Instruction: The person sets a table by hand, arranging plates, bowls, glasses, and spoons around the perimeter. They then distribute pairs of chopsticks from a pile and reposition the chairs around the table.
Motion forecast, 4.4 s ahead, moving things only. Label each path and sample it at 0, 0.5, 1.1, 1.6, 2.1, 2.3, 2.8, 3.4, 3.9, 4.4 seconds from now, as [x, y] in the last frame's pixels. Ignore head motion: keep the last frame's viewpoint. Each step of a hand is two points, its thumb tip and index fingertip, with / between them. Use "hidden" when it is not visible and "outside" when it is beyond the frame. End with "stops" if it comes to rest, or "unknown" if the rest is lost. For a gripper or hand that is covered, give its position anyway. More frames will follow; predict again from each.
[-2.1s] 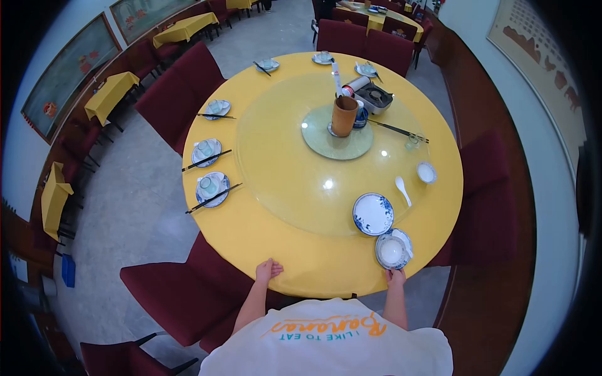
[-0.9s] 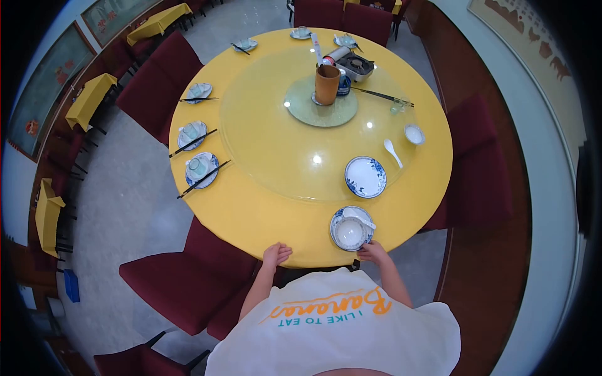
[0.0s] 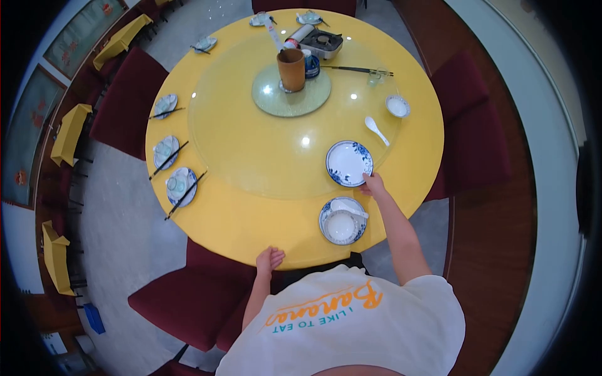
blue-patterned plate: [349, 164] [379, 171] [412, 169] [410, 162] stops
small white bowl: [398, 106] [398, 106] [398, 106] [398, 106] [399, 108] [397, 108] [420, 154] [413, 162] stops
right hand: [362, 173]/[365, 174] [388, 185]/[388, 179] [413, 178]/[417, 178] [403, 158]/[423, 153] [392, 119]/[402, 115] [392, 116]/[399, 117] [414, 161]/[419, 162] [407, 171]/[414, 171] [402, 174]/[413, 169] [392, 209]/[407, 199]

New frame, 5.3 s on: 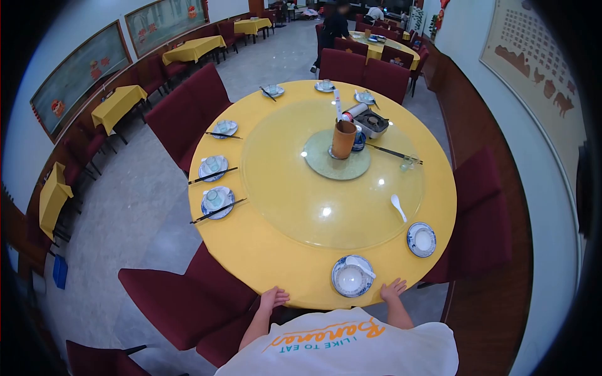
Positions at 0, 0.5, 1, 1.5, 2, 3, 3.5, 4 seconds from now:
left hand: [275, 287]/[283, 291] [275, 287]/[283, 291] [276, 288]/[283, 292] [277, 291]/[283, 293] [278, 290]/[283, 293] [329, 296]/[326, 300] [337, 291]/[323, 298] [335, 291]/[323, 298]
right hand: [383, 285]/[400, 279] [382, 285]/[399, 280] [383, 285]/[399, 279] [380, 287]/[395, 280] [382, 287]/[397, 281] [401, 234]/[405, 220] [400, 225]/[402, 216] [406, 223]/[406, 216]

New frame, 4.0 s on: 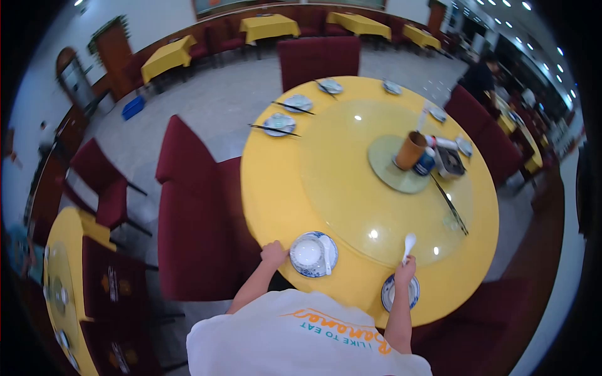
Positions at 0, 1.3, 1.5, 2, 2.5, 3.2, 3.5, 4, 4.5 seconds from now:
white ceramic spoon: [408, 246] [411, 297] [411, 297] [414, 287] stops
small green glass: [450, 220] [450, 220] [450, 220] [450, 220] [450, 220] [440, 210] [407, 215] [379, 233] [378, 235]
small clear glass: [457, 226] [457, 226] [457, 226] [457, 226] [457, 226] [452, 213] [419, 213] [395, 230] [391, 238]
right hand: [402, 263]/[408, 256] [414, 307]/[415, 305] [410, 308]/[412, 307] [424, 294]/[424, 295] [445, 224]/[458, 217] [436, 210]/[447, 205] [402, 219]/[414, 208] [377, 236]/[391, 224] [391, 248]/[393, 245]

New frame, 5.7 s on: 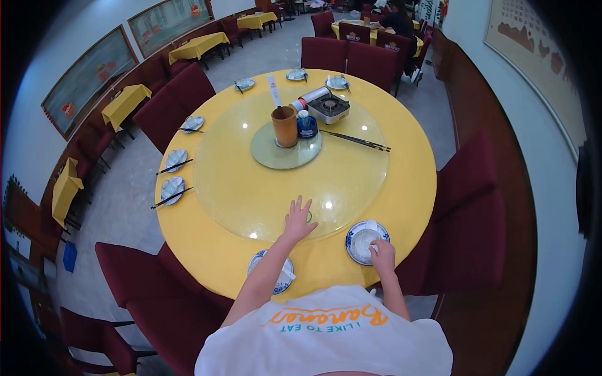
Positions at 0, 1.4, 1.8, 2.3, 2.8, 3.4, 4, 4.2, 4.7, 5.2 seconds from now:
small green glass: [306, 218] [260, 275] [261, 275] hidden hidden hidden hidden hidden [259, 274] [259, 274]
pair of black chopsticks: [356, 139] [356, 139] [356, 139] [356, 139] [356, 139] [356, 139] [348, 163] [335, 175] [293, 209] [280, 229]
pair of black chopsticks: [356, 141] [356, 141] [356, 141] [356, 141] [356, 141] [356, 141] [347, 165] [335, 177] [297, 221] [295, 239]
left hand: [315, 224]/[311, 203] [268, 276]/[260, 263] [270, 276]/[262, 263] [277, 266]/[265, 251] [290, 246]/[277, 225] [292, 243]/[282, 224] [294, 244]/[279, 225] [293, 243]/[275, 224] [294, 236]/[288, 230] [288, 234]/[290, 235]
right hand: [372, 248]/[374, 245] [358, 249]/[365, 238] [361, 248]/[368, 234] [370, 236]/[376, 226] [359, 187]/[367, 175] [357, 150]/[364, 137] [351, 168]/[355, 165] [342, 181]/[344, 178] [305, 216]/[307, 213] [298, 244]/[300, 241]

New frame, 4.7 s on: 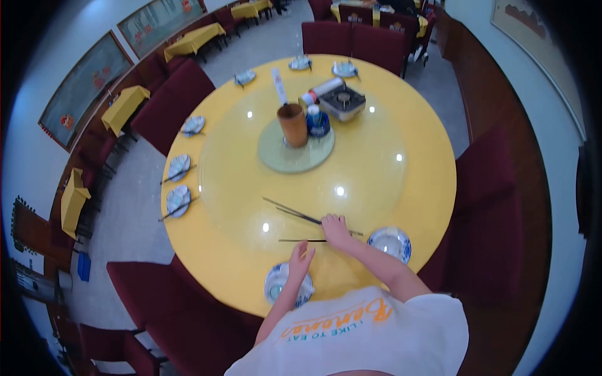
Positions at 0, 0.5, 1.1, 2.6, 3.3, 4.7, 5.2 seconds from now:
pair of black chopsticks: [309, 218] [296, 242] [309, 239] [372, 232] [355, 233] [347, 268] [344, 271]
pair of black chopsticks: [313, 230] [313, 251] [304, 252] [286, 298] [226, 300] [234, 296] [234, 295]
left hand: [312, 249]/[305, 242] [305, 248]/[307, 247] [299, 246]/[307, 247] [279, 285]/[282, 298] [210, 295]/[222, 297] [231, 291]/[241, 289] [230, 290]/[240, 288]
right hand: [322, 227]/[324, 222] [316, 258]/[319, 254] [327, 254]/[328, 251] [366, 264]/[365, 262] [345, 264]/[347, 261] [340, 270]/[340, 269] [338, 272]/[335, 268]

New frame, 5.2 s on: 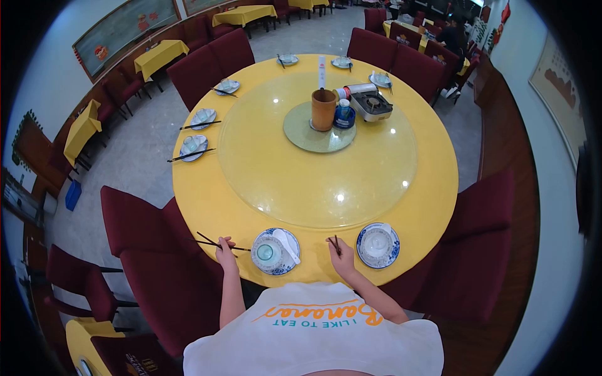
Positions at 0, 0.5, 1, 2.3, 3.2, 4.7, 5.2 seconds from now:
pair of black chopsticks: [336, 245] [375, 238] [381, 250] [397, 234] [393, 234] [392, 235] [302, 240]
pair of black chopsticks: [221, 245] [220, 250] [220, 251] [224, 262] [242, 229] [252, 247] [252, 247]
left hand: [221, 238]/[230, 239] [223, 243]/[231, 242] [222, 243]/[230, 244] [222, 256]/[229, 255] [242, 247]/[241, 250] [252, 254]/[250, 251] [249, 249]/[246, 244]
right hand: [331, 243]/[329, 240] [363, 239]/[376, 227] [375, 251]/[382, 232] [394, 247]/[396, 246] [388, 248]/[392, 243] [390, 247]/[396, 243] [307, 252]/[312, 252]

